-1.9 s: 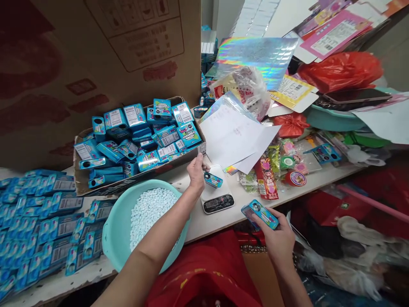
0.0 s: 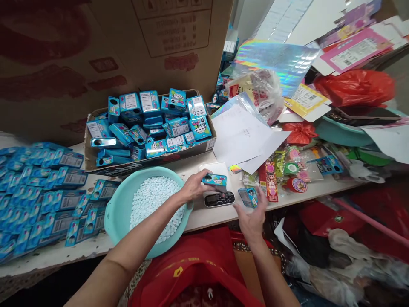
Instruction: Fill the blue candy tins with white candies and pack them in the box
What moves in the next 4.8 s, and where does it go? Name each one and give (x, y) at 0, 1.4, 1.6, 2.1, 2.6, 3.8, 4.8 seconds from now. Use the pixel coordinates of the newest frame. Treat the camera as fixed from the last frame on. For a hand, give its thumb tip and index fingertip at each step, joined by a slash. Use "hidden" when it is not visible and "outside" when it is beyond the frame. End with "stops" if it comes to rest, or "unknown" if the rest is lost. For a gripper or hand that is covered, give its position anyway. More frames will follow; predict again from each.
blue candy tin: (249, 198) (246, 203) (246, 203) (245, 201) (251, 200) (172, 222) (153, 224)
left hand: (215, 190)/(213, 179) (156, 194)/(158, 197) (158, 196)/(160, 198) (159, 198)/(161, 196) (194, 175)/(196, 178) (165, 225)/(166, 224) (148, 221)/(153, 215)
right hand: (232, 200)/(252, 189) (210, 191)/(218, 184) (214, 184)/(220, 180) (238, 199)/(248, 192) (258, 210)/(264, 204) (172, 231)/(177, 215) (156, 227)/(159, 215)

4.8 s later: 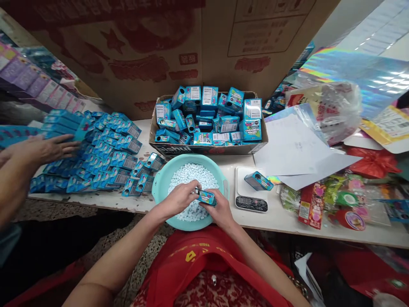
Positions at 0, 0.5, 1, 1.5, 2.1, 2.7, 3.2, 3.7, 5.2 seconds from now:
blue candy tin: (259, 181) (259, 181) (259, 181) (258, 182) (209, 184) (199, 193) (208, 188) (247, 177) (258, 178)
blue candy tin: (205, 197) (185, 198) (134, 203) (137, 198) stops
blue candy tin: (180, 120) (180, 120) (180, 120) (180, 120) (180, 120) (180, 120) (180, 120) (178, 118) (200, 202)
left hand: (198, 194)/(201, 190) (178, 201)/(181, 200) (128, 211)/(127, 212) (193, 189)/(193, 185) (190, 181)/(188, 186) (183, 168)/(183, 176) (184, 171)/(184, 176) (183, 122)/(174, 113) (201, 185)/(196, 187)
right hand: (201, 202)/(204, 192) (181, 203)/(184, 192) (227, 187)/(233, 179) (254, 182)/(266, 179) (205, 188)/(211, 180) (195, 196)/(198, 188) (203, 193)/(208, 184) (243, 179)/(252, 175) (204, 193)/(209, 185)

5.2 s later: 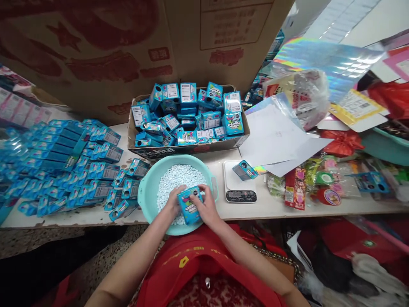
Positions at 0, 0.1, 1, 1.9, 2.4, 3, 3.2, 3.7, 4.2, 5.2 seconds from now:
blue candy tin: (190, 204) (186, 201) (191, 196) (193, 193) (200, 190) (189, 193) (190, 195) (193, 194) (191, 190) (191, 188)
right hand: (192, 194)/(197, 185) (184, 199)/(191, 184) (187, 199)/(186, 189) (191, 197)/(191, 188) (201, 195)/(203, 184) (187, 196)/(187, 188) (185, 198)/(186, 188) (188, 197)/(189, 188) (189, 195)/(190, 185) (189, 192)/(191, 183)

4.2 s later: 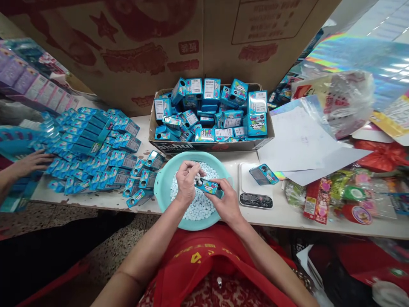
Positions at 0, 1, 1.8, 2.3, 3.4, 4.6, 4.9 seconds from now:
blue candy tin: (263, 175) (263, 175) (263, 175) (263, 175) (268, 174) (118, 190) (123, 189)
blue candy tin: (210, 188) (208, 185) (213, 188) (208, 189) (275, 201) (256, 176) (257, 176)
left hand: (199, 163)/(197, 167) (200, 161)/(200, 166) (193, 168)/(191, 177) (195, 158)/(193, 173) (262, 169)/(270, 167) (124, 193)/(114, 194) (134, 189)/(126, 182)
right hand: (207, 192)/(209, 182) (207, 188)/(209, 180) (213, 194)/(217, 185) (207, 193)/(209, 184) (275, 202)/(282, 198) (253, 176)/(259, 165) (256, 180)/(260, 171)

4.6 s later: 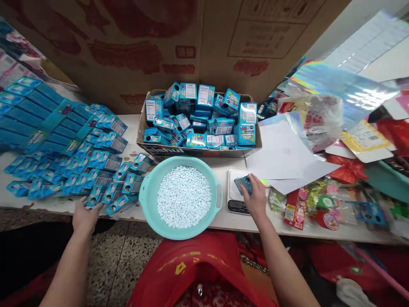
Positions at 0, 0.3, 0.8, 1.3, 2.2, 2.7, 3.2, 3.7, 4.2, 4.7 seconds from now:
blue candy tin: (96, 195) (102, 194) (111, 193) stops
blue candy tin: (243, 184) (244, 184) (248, 185) (248, 185) (205, 196) (209, 196) (250, 189) stops
blue candy tin: (164, 125) (164, 125) (164, 125) (164, 125) (164, 125) (164, 125) (164, 122) (206, 198) (211, 202) (198, 196)
left hand: (103, 199)/(90, 200) (116, 196)/(107, 188) (199, 197)/(193, 191) (188, 182)/(186, 185) (194, 168)/(192, 176) (184, 165)/(186, 176) (164, 126)/(167, 117) (205, 196)/(209, 183) (201, 209)/(201, 202) (181, 182)/(178, 184)
right hand: (241, 185)/(247, 174) (243, 188)/(248, 180) (269, 211)/(277, 206) (252, 195)/(263, 187) (205, 201)/(207, 191) (212, 201)/(214, 192) (254, 191)/(260, 187) (205, 206)/(215, 185) (213, 201)/(219, 193) (196, 201)/(201, 193)

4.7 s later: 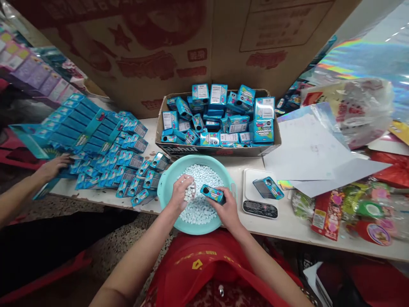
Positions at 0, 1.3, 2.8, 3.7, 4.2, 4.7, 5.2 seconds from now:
left hand: (194, 178)/(192, 181) (200, 172)/(199, 172) (194, 177)/(193, 181) (197, 171)/(197, 175) (194, 171)/(196, 174) (211, 197)/(207, 197) (190, 172)/(189, 176)
right hand: (209, 197)/(214, 190) (207, 199)/(212, 191) (205, 199)/(207, 192) (205, 197)/(210, 188) (210, 197)/(214, 188) (217, 194)/(220, 187) (205, 200)/(204, 191)

